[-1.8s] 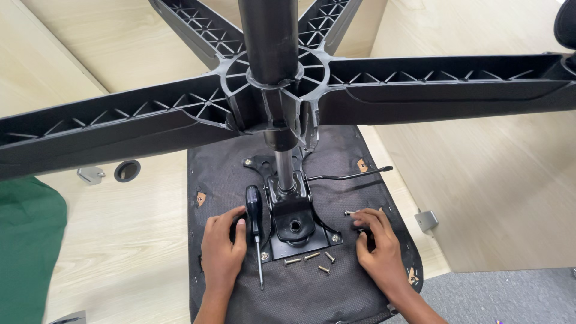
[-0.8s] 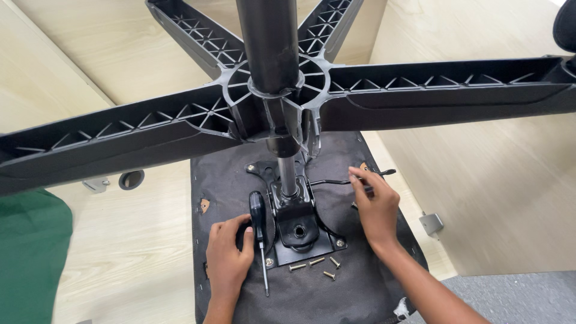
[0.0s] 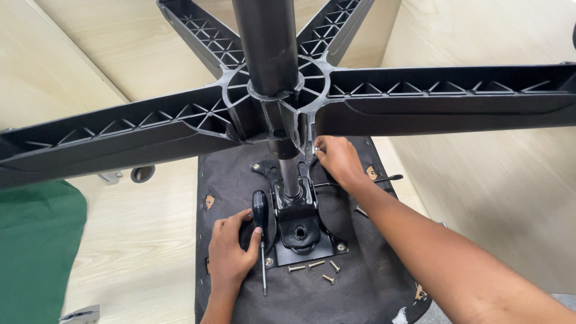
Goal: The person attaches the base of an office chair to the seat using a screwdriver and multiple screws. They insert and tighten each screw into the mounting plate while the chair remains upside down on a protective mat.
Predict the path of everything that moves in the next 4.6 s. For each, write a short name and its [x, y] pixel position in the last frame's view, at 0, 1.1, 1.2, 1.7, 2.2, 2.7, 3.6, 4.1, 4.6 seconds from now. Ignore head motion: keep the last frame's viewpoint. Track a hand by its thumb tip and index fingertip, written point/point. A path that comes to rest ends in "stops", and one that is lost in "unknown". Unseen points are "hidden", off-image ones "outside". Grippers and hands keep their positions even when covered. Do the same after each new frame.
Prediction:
left hand: [259, 230]/[249, 212] [257, 229]/[249, 213] [257, 229]/[249, 214] [259, 230]/[251, 213] [260, 231]/[250, 212] [260, 229]/[249, 211] [259, 230]/[249, 212] [263, 228]/[251, 217] [265, 227]/[254, 229]
right hand: [318, 152]/[318, 145] [317, 154]/[318, 152] [316, 153]/[317, 151] [319, 163]/[321, 152] [318, 163]/[321, 153] [318, 159]/[317, 152] [317, 153]/[316, 151] [319, 146]/[319, 143] [302, 166]/[307, 167]

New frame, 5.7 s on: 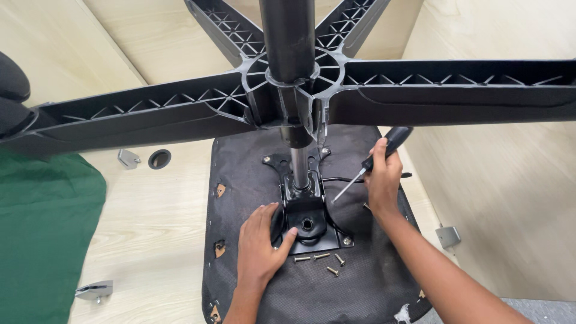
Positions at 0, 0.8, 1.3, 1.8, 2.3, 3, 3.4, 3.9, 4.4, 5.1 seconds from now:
black-handled screwdriver: [370, 164] [361, 142] [367, 138] [357, 136] [353, 137] [356, 136] [352, 136] [343, 134] [333, 133] [329, 134]
right hand: [386, 139]/[373, 156] [375, 128]/[368, 134] [378, 127]/[376, 131] [362, 124]/[366, 128] [358, 125]/[362, 128] [362, 123]/[367, 131] [356, 125]/[360, 130] [341, 129]/[349, 125] [325, 129]/[326, 121] [336, 128]/[336, 131]

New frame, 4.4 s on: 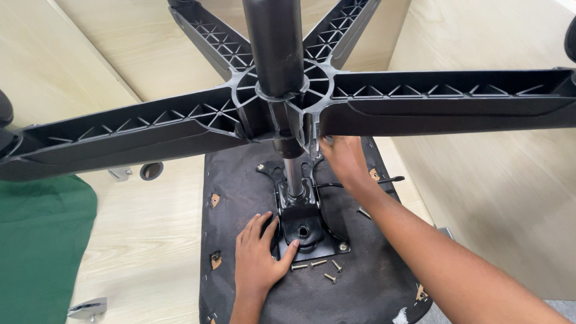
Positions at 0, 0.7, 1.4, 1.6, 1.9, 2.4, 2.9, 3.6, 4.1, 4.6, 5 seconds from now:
right hand: [318, 137]/[320, 129] [329, 135]/[329, 138] [327, 129]/[329, 129] [331, 127]/[328, 127] [332, 128]/[332, 129] [345, 132]/[342, 137] [339, 127]/[339, 124] [330, 128]/[330, 126] [329, 130]/[328, 128] [330, 132]/[331, 129] [329, 127]/[329, 125]

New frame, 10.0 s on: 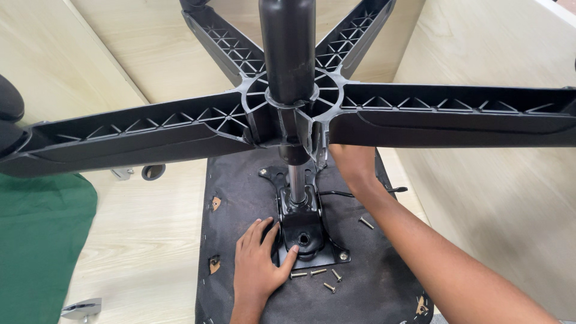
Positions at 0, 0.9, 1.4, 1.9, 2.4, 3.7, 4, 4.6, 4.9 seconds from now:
black-handled screwdriver: hidden hidden hidden hidden hidden hidden hidden [335, 151] [354, 151]
right hand: [332, 138]/[334, 138] [335, 135]/[335, 136] [336, 138]/[334, 138] [336, 137]/[334, 135] [335, 136]/[334, 136] [336, 142]/[335, 142] [338, 142]/[336, 140] [336, 144]/[340, 141] [349, 145]/[352, 146]

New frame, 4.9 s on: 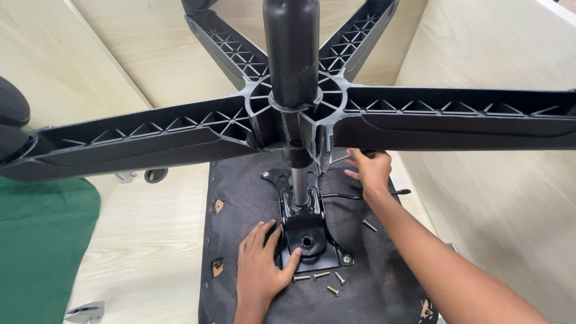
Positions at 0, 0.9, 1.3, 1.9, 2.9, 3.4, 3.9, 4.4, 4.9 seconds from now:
black-handled screwdriver: [356, 154] [376, 176] [350, 199] [349, 222] [344, 230] [342, 232] [313, 237] [242, 199] [237, 185]
silver screw: hidden hidden hidden hidden [235, 250] [212, 206] [216, 200] [218, 204] [216, 200]
left hand: [297, 250]/[278, 226] [276, 247]/[274, 227] [269, 251]/[269, 247] [259, 253]/[260, 241] [237, 252]/[229, 247] [215, 209]/[213, 207] [218, 202]/[216, 197] stops
right hand: [352, 148]/[355, 149] [372, 150]/[369, 163] [336, 181]/[341, 200] [333, 203]/[344, 223] [325, 214]/[339, 232] [321, 218]/[334, 234] [291, 234]/[298, 228] [226, 211]/[237, 195] [229, 195]/[233, 184]

